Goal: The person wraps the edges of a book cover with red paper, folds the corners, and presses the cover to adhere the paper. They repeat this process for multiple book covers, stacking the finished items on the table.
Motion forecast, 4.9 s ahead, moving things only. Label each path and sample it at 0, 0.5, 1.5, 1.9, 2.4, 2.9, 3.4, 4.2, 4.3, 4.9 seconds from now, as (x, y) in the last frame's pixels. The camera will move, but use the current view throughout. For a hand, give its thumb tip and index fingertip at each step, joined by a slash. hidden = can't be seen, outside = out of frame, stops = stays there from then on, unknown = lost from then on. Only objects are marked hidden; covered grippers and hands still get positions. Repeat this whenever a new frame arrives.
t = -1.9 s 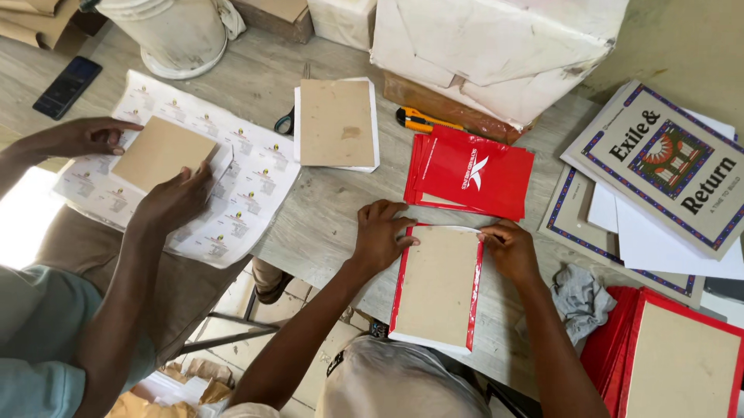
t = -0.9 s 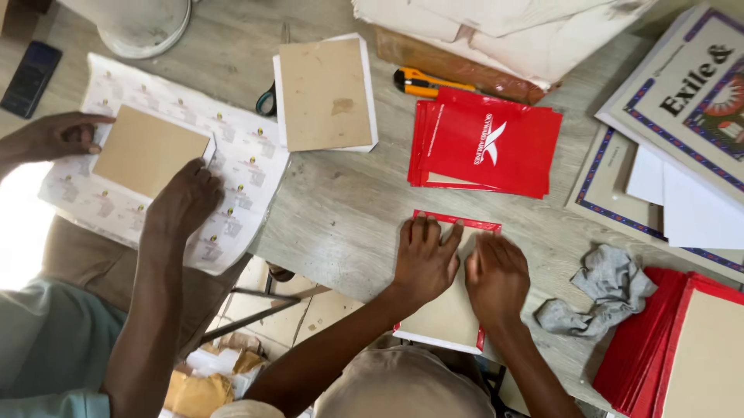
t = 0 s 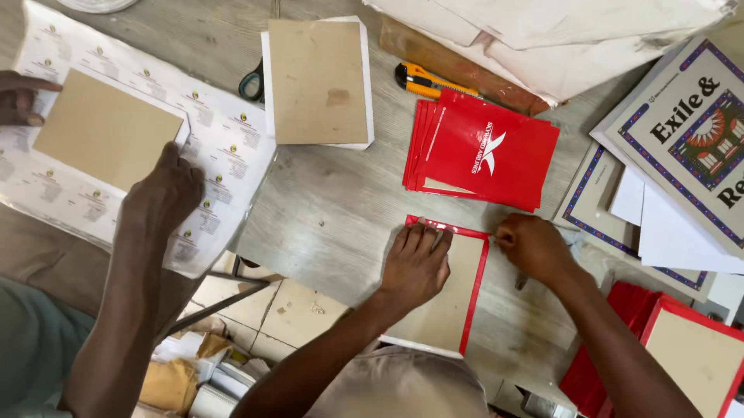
red-wrapped cardboard book cover: (437, 288) (437, 287) (439, 288) (438, 291) (436, 292) (437, 300) (435, 303) (446, 305) (451, 303) (450, 326)
grey wiping cloth: (564, 246) (545, 228) (517, 220) (522, 226) (518, 237) (615, 319) (637, 355) stops
left hand: (445, 255)/(450, 233) (446, 255)/(447, 232) (447, 258)/(435, 232) (445, 264)/(433, 239) (447, 265)/(434, 240) (369, 310)/(361, 338) (436, 280)/(427, 230) (444, 278)/(453, 235) (446, 275)/(452, 236) (446, 311)/(461, 253)
right hand: (503, 244)/(501, 246) (478, 232)/(476, 235) (434, 221)/(439, 223) (448, 226)/(453, 229) (444, 228)/(445, 231) (557, 285)/(545, 289) (507, 253)/(511, 256) (504, 241)/(501, 233) (481, 240)/(494, 252) (522, 281)/(500, 264)

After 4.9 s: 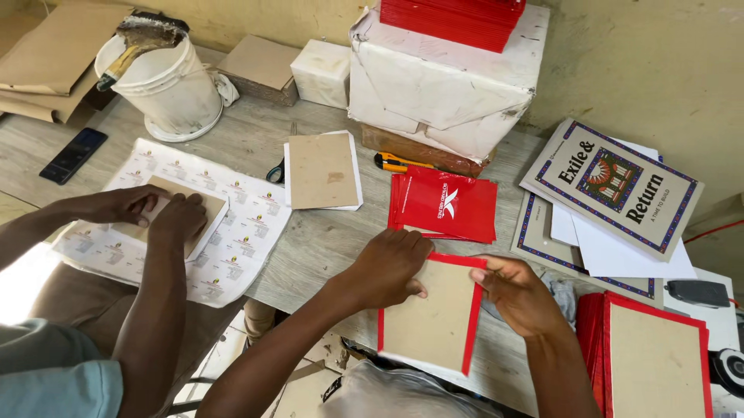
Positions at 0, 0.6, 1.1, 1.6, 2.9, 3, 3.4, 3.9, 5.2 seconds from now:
red-wrapped cardboard book cover: (430, 311) (424, 243) (462, 303) (477, 333) (494, 330) (493, 327) (500, 338) (501, 339) (481, 291)
left hand: (424, 296)/(428, 249) (395, 258)/(380, 248) (459, 271)/(450, 212) (487, 269)/(475, 266) (489, 267)/(473, 275) (492, 262)/(466, 275) (494, 282)/(485, 278) (509, 289)/(495, 278) (425, 270)/(433, 246)
right hand: (482, 276)/(466, 268) (473, 284)/(462, 299) (491, 270)/(474, 267) (491, 277)/(473, 275) (488, 281)/(494, 301) (492, 280)/(492, 299) (497, 283)/(489, 298) (500, 284)/(489, 298) (542, 283)/(527, 268)

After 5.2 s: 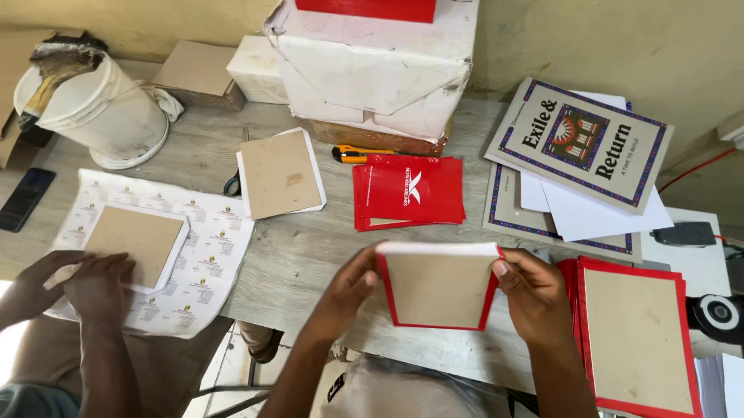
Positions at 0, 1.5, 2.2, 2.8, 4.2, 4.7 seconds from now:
red-wrapped cardboard book cover: (437, 286) (372, 317) (378, 312) (384, 279) (404, 307) (405, 307)
left hand: (373, 275)/(391, 243) (364, 271)/(368, 294) (359, 252)/(368, 274) (331, 237)/(353, 240) (367, 261)/(373, 251) (382, 281)/(368, 254)
right hand: (501, 266)/(486, 252) (363, 262)/(375, 264) (379, 260)/(377, 258) (443, 260)/(437, 250) (437, 255)/(434, 251) (434, 251)/(430, 247)

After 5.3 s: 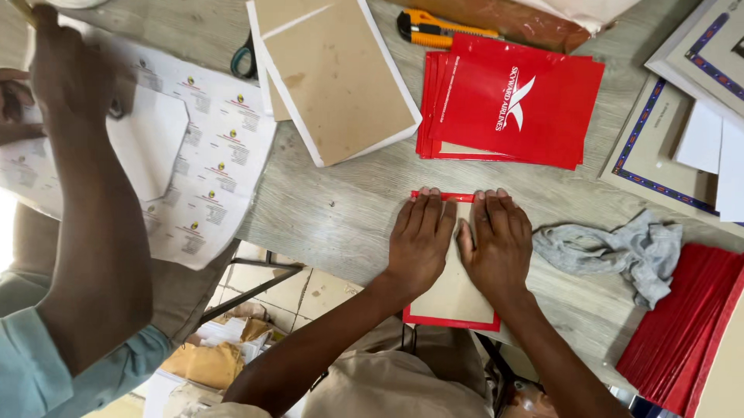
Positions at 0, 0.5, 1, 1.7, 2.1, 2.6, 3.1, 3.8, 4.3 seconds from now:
red-wrapped cardboard book cover: (455, 261) (456, 270) (457, 271) (448, 264) (445, 263) (448, 261) (448, 258) (454, 270) (499, 290)
grey wiping cloth: (622, 252) (622, 252) (535, 179) (596, 175) (582, 177) (557, 173) (607, 189) (649, 268) (649, 268)
left hand: (450, 222)/(453, 198) (449, 237)/(460, 212) (448, 234)/(451, 218) (440, 227)/(436, 202) (440, 230)/(418, 200) (442, 229)/(423, 206) (443, 228)/(421, 204) (419, 321)/(419, 336) (419, 272)/(393, 298)
right hand: (463, 217)/(477, 194) (505, 234)/(522, 211) (450, 204)/(451, 204) (507, 203)/(509, 203) (488, 200)/(492, 201) (465, 197)/(470, 194) (514, 203)/(518, 202) (629, 327)/(628, 289) (617, 296)/(621, 249)

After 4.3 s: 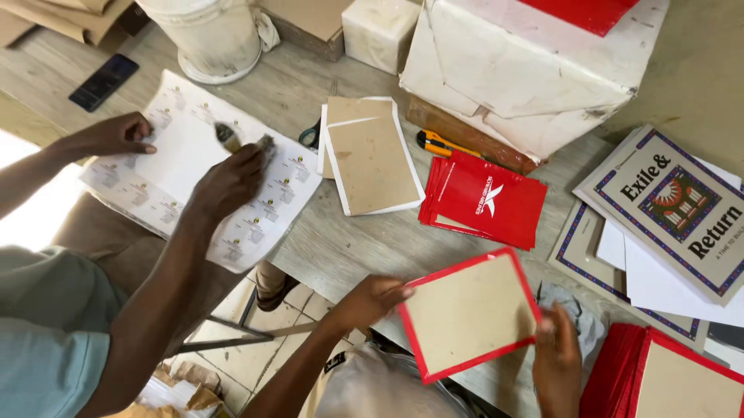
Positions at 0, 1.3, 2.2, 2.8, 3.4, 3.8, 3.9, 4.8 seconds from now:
small stack of red book covers: (484, 201) (516, 218) (504, 213) (513, 209) (487, 220) (489, 215) stops
left hand: (414, 288)/(390, 310) (487, 192)/(482, 176) (447, 166)/(476, 175) (476, 180)/(473, 155) (459, 173)/(444, 163) (321, 159)/(308, 146) (318, 151)/(319, 142) (330, 138)/(348, 131)
right hand: (549, 321)/(556, 302) (596, 228)/(568, 244) (588, 221)/(553, 218) (557, 214)/(560, 216) (522, 200)/(543, 207) (540, 249)/(530, 250) (527, 271)/(517, 265) (552, 355)/(550, 350)

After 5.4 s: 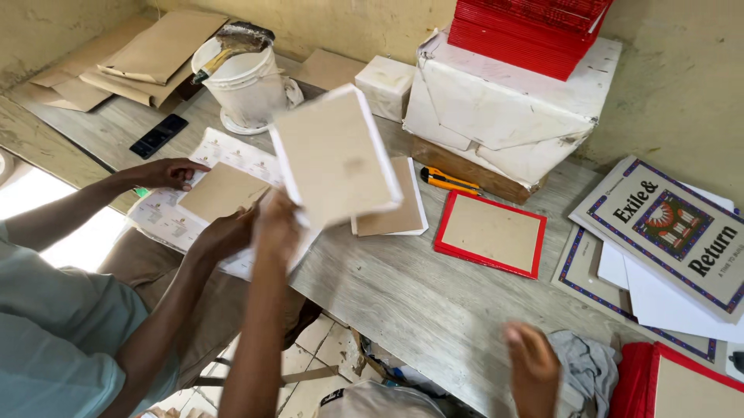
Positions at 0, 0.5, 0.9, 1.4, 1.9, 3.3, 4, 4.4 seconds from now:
stained cardboard book cover with white flaps: (335, 157) (448, 302) (453, 365) (445, 362) (452, 343) (459, 321) stops
left hand: (293, 204)/(299, 193) (363, 265)/(359, 234) (411, 313)/(415, 314) (410, 314)/(419, 308) (421, 291)/(429, 282) (475, 305)/(479, 290) (469, 312)/(449, 275) (467, 311)/(439, 269)
right hand: (512, 333)/(507, 325) (511, 318)/(517, 316) (500, 347)/(501, 343) (482, 355)/(474, 327) (490, 336)/(490, 319) (480, 300)/(489, 289) (468, 295)/(481, 288) (470, 304)/(498, 288)

